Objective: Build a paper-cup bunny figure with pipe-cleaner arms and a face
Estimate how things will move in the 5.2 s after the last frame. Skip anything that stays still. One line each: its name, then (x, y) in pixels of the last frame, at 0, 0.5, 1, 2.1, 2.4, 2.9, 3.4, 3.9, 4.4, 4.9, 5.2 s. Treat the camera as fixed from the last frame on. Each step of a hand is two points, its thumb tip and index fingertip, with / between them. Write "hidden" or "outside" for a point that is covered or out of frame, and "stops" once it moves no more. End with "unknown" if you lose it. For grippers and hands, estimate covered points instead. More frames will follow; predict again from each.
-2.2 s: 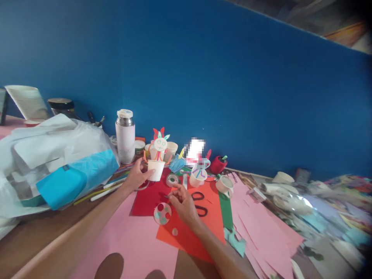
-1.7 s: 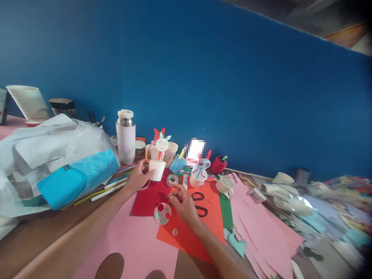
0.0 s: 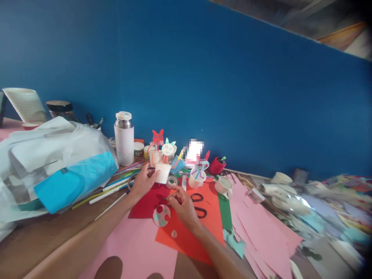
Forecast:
black-handled scissors: (195, 204) (195, 204) (184, 206) (198, 212) (199, 212) (212, 216) stops
left hand: (159, 172)/(155, 164) (165, 188)/(167, 190) (171, 194)/(172, 199) (170, 196)/(169, 202) (169, 192)/(170, 198) (169, 192)/(169, 198) (164, 185)/(166, 189) (168, 191)/(169, 196) (171, 195)/(171, 202) stops
right hand: (172, 197)/(170, 188) (186, 194)/(183, 194) (182, 206)/(181, 203) (198, 211)/(199, 209) (198, 205)/(198, 207) (185, 206)/(183, 208) (180, 207)/(177, 208) (179, 205)/(177, 207) (181, 205)/(178, 207) (185, 198)/(182, 199) (188, 193)/(186, 194)

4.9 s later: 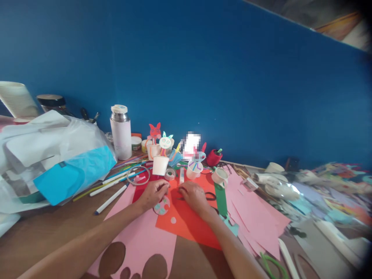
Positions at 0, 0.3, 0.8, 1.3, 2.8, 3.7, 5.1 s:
large thin tape roll: (138, 175) (138, 175) (138, 175) (138, 175) (138, 175) (138, 175) (175, 192)
right hand: (182, 188)/(180, 189) (185, 183)/(183, 184) (174, 179)/(172, 176) (183, 186)/(185, 184) (180, 214)/(181, 216) (198, 205)/(196, 207) (196, 194)/(193, 195)

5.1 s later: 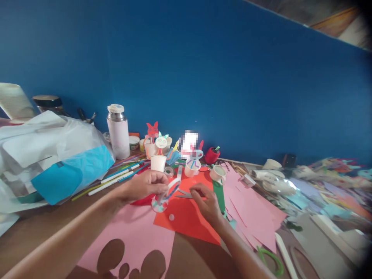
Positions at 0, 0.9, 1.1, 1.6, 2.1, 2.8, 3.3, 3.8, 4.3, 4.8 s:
large thin tape roll: (171, 189) (180, 195) (182, 194) (180, 194) (181, 195) (183, 198) (184, 201) (180, 198) (176, 196) (180, 198)
left hand: (167, 189)/(163, 193) (171, 187)/(175, 187) (172, 187)/(174, 189) (173, 189)/(174, 193) (177, 190)/(177, 200) (179, 190)/(177, 192) (175, 187)/(177, 191) (157, 167)/(158, 167) (154, 162)/(158, 154) (158, 164)/(163, 161)
right hand: (193, 191)/(190, 192) (193, 189)/(192, 190) (194, 188)/(193, 189) (185, 209)/(179, 199) (180, 206)/(175, 205) (182, 197)/(183, 201) (181, 193)/(183, 197) (178, 182)/(179, 184) (177, 183)/(178, 186) (183, 183)/(183, 187)

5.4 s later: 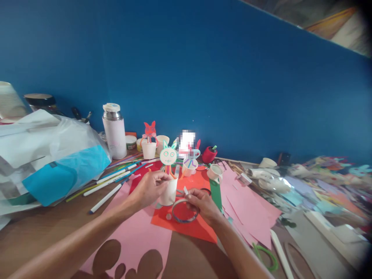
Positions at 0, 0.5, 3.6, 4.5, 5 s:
right hand: (187, 195)/(186, 198) (181, 200)/(178, 201) (184, 197)/(186, 203) stops

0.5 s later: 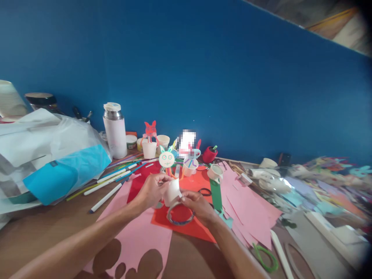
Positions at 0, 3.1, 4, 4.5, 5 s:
white paper-cup bunny with orange arms: (171, 188) hidden hidden hidden (156, 220)
large thin tape roll: (181, 213) (189, 208) stops
right hand: (181, 200)/(179, 200) (185, 197)/(186, 203) (183, 199)/(187, 204) (185, 200)/(188, 205) (184, 199)/(185, 204)

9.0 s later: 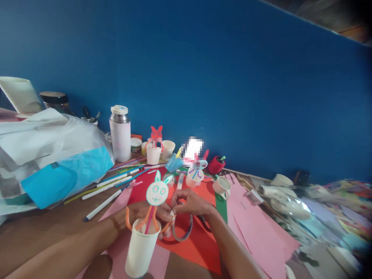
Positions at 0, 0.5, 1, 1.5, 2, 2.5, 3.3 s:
large thin tape roll: (183, 226) (184, 226) (183, 222) (185, 210) (183, 210) hidden hidden
right hand: (174, 212)/(175, 208) (180, 215)/(175, 209) (182, 201)/(178, 209) (179, 199)/(177, 199) (178, 194)/(174, 192) (177, 194)/(173, 193) (174, 195)/(170, 199)

